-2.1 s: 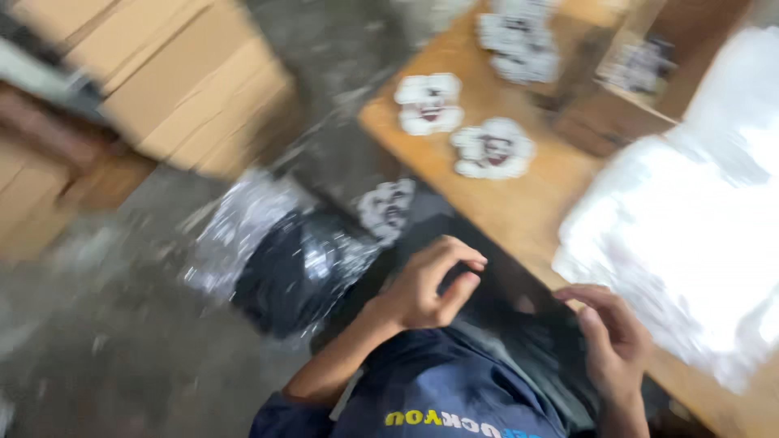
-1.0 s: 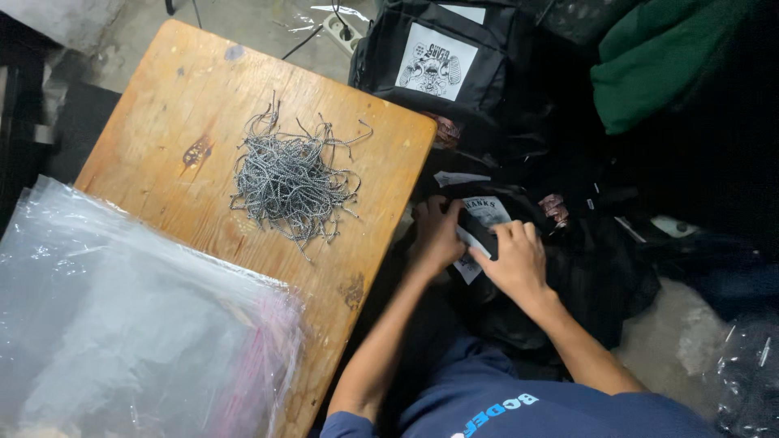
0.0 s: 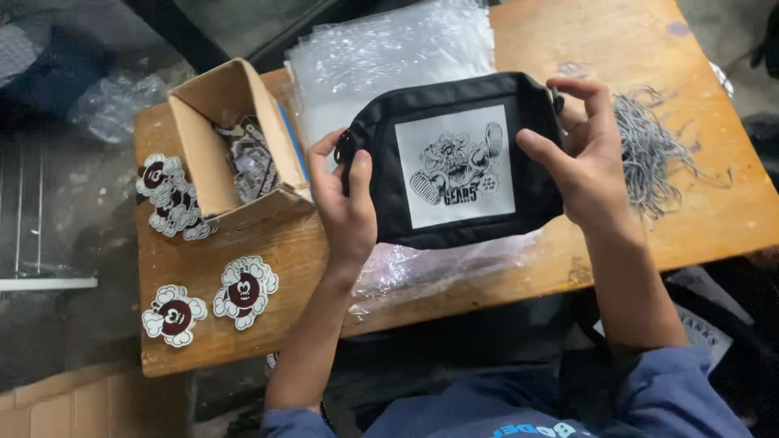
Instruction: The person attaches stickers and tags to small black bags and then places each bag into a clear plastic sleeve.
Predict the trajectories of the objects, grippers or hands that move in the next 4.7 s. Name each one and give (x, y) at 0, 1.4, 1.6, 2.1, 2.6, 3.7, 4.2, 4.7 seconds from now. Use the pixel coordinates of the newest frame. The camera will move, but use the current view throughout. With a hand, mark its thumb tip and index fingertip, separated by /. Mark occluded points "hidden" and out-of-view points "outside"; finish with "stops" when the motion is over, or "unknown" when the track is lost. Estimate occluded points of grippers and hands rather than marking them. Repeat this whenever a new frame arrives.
black pouch with white printed patch: (453, 162) (425, 155) stops
skull-and-crossbones hang tag: hidden hidden hidden hidden (214, 299) (229, 299) (369, 144) (385, 170)
black-and-white tag string: hidden hidden hidden (575, 116) (572, 82) hidden (435, 107) (416, 165)
left hand: (364, 155)/(351, 134) (435, 204)/(431, 212) (468, 220)/(463, 229) (400, 243)/(405, 247) (328, 344)/(342, 345) (242, 343)/(221, 333) (385, 153)/(397, 149) (396, 172)/(404, 158)
right hand: (525, 139)/(543, 95) (577, 111)/(575, 115) (566, 122)/(560, 122) (570, 105)/(571, 100) (560, 52)/(555, 50) (268, 260)/(275, 259) (452, 104)/(430, 100) (424, 165)/(422, 161)

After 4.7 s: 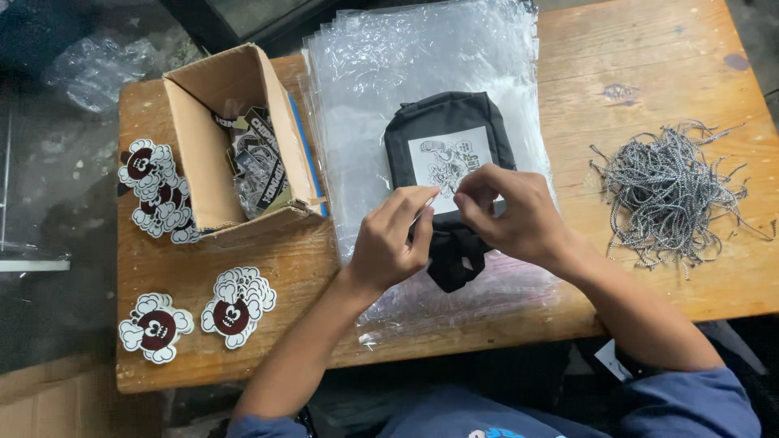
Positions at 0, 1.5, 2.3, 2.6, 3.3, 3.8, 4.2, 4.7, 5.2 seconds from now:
skull-and-crossbones hang tag: (426, 209) (448, 209) (498, 217) (471, 231) (477, 224) (449, 206) (452, 196) stops
black-and-white tag string: (450, 195) (463, 195) hidden hidden hidden hidden (463, 216) (457, 221) (450, 212)
left hand: (432, 205)/(443, 190) (431, 213)/(450, 200) (450, 256)/(468, 235) (448, 236)/(428, 243) (435, 225)/(429, 242) (439, 226)/(435, 242) (437, 228)/(428, 244) (435, 211)/(438, 228) (440, 215)/(442, 204)
right hand: (459, 195)/(458, 191) (472, 192)/(460, 193) (513, 195)/(510, 195) (477, 237)/(484, 231) (495, 201)/(484, 190) (473, 194)/(463, 186) (484, 215)/(485, 214) (499, 223)/(479, 231) (469, 209)/(462, 205)

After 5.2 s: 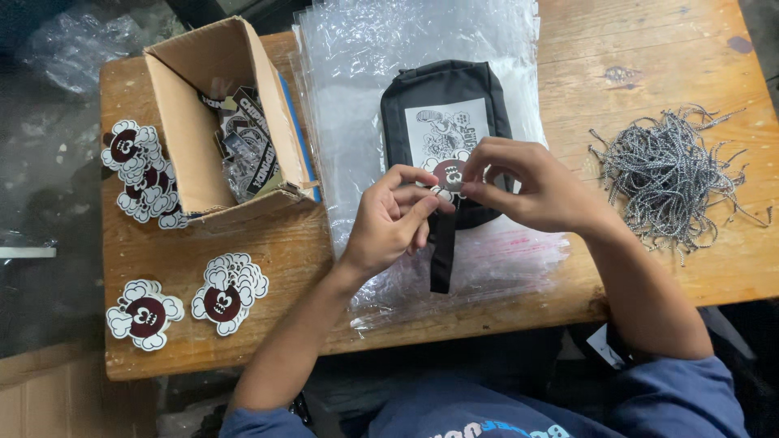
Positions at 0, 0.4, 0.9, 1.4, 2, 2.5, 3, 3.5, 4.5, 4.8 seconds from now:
left hand: (436, 198)/(438, 186) (434, 197)/(439, 192) (433, 193)/(427, 190) (430, 194)/(426, 192) (436, 199)/(446, 185) (434, 197)/(437, 198) (446, 197)/(449, 194) (438, 195)/(444, 196) stops
right hand: (466, 191)/(458, 188) (444, 188)/(435, 182) (439, 192)/(435, 184) (431, 202)/(429, 192) (443, 194)/(443, 200) (450, 190)/(462, 191) (452, 195)/(452, 204) (444, 195)/(447, 196) (443, 194)/(446, 193) (443, 199)/(441, 196)

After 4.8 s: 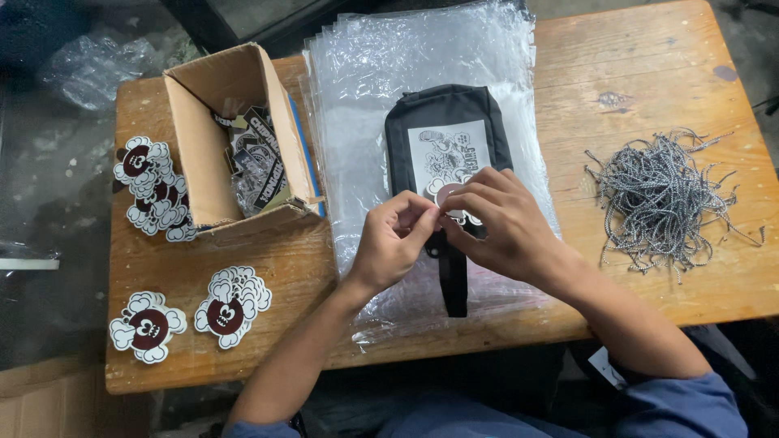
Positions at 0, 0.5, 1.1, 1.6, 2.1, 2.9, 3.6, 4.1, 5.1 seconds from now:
black pouch with white printed patch: (448, 161) (448, 161) (448, 161) (446, 165) (456, 184) (534, 259) (583, 346) (531, 292) (469, 148)
skull-and-crossbones hang tag: (453, 198) (453, 198) (462, 208) (443, 169) (458, 180) (523, 252) (579, 339) (509, 282) (457, 143)
black-and-white tag string: (439, 214) (443, 211) (441, 221) (448, 209) (479, 225) (549, 302) (644, 394) (532, 328) (456, 180)
left hand: (435, 208)/(440, 214) (435, 209)/(440, 212) (434, 214)/(436, 216) (408, 196)/(386, 171) (459, 177)/(436, 181) (468, 252)/(442, 268) (440, 263)/(436, 263) (474, 273)/(471, 275) (451, 297)/(464, 302)
right hand: (445, 217)/(442, 214) (452, 209)/(450, 203) (463, 224)/(462, 206) (480, 186)/(481, 154) (492, 194)/(507, 182) (586, 311)/(596, 295) (677, 385)/(676, 348) (565, 345)/(569, 310) (501, 212)/(490, 212)

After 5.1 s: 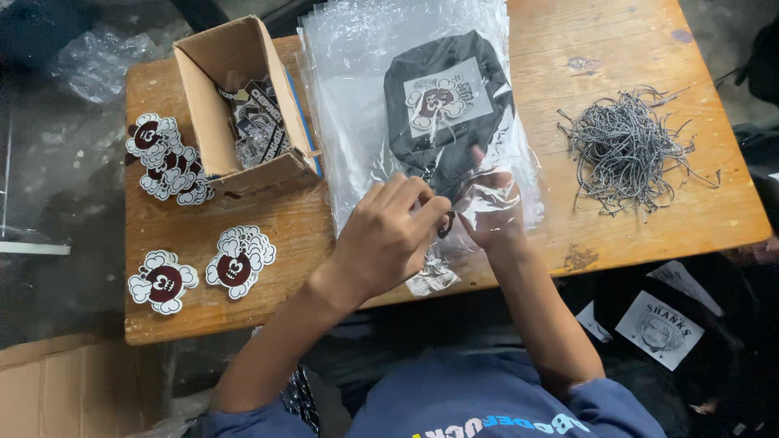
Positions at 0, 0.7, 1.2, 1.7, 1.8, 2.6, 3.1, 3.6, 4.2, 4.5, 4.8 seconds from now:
black pouch with white printed patch: (448, 107) (439, 130) stops
skull-and-crossbones hang tag: (437, 103) (432, 130) stops
narrow black sticker with white lettering: hidden hidden hidden hidden hidden hidden (392, 116) (504, 276) (462, 125) stops
left hand: (429, 217)/(440, 218) (360, 262)/(369, 248) (438, 223)/(422, 171) (390, 204)/(379, 159) (326, 190)/(322, 163) (290, 214)/(268, 176) (377, 230)/(358, 196) (420, 268)/(429, 251) (456, 238)/(446, 232) (454, 252)/(443, 238) (391, 271)/(410, 233)
right hand: (480, 166)/(470, 167) (472, 211)/(511, 182) (476, 183)/(479, 146) (430, 189)/(443, 150) (407, 168)/(415, 129) (224, 86)/(223, 92) (425, 121)/(422, 104) (553, 300)/(550, 278) (449, 197)/(446, 142) (422, 176)/(461, 137) (473, 256)/(491, 224)

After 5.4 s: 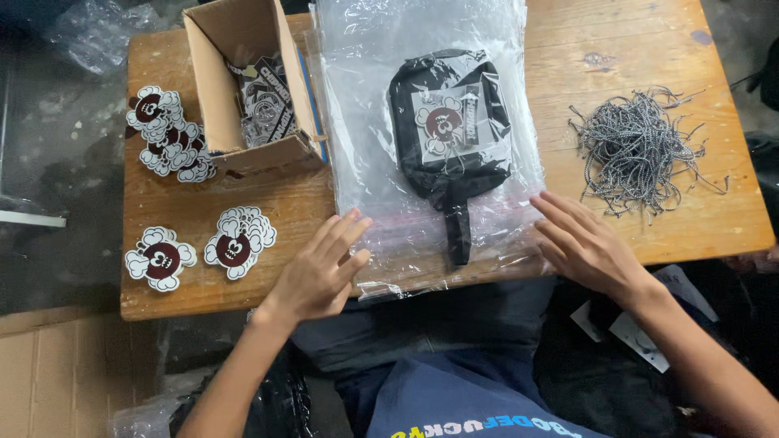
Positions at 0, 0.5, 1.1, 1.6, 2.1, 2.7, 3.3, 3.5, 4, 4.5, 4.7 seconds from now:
black pouch with white printed patch: (449, 125) (449, 125) (449, 125) (449, 125) (449, 125) (450, 124) (471, 86) (398, 160) outside outside outside
clear plastic sleeve: (431, 140) (426, 123) (426, 116) (427, 103) (425, 104) (426, 107) (450, 71) (398, 139) (199, 428) outside outside
left hand: (343, 270)/(368, 249) (353, 249)/(348, 243) (344, 234)/(345, 218) (353, 218)/(349, 214) (343, 170)/(343, 179) (419, 202)/(443, 182) (377, 161)/(372, 125) (275, 226)/(224, 179) outside outside outside
right hand: (538, 234)/(537, 216) (538, 210)/(539, 211) (535, 177)/(514, 189) (535, 157)/(511, 170) (511, 132)/(512, 154) (511, 134)/(517, 149) (489, 114)/(503, 96) (472, 148)/(476, 125) (201, 424)/(189, 410) outside outside/(178, 420)

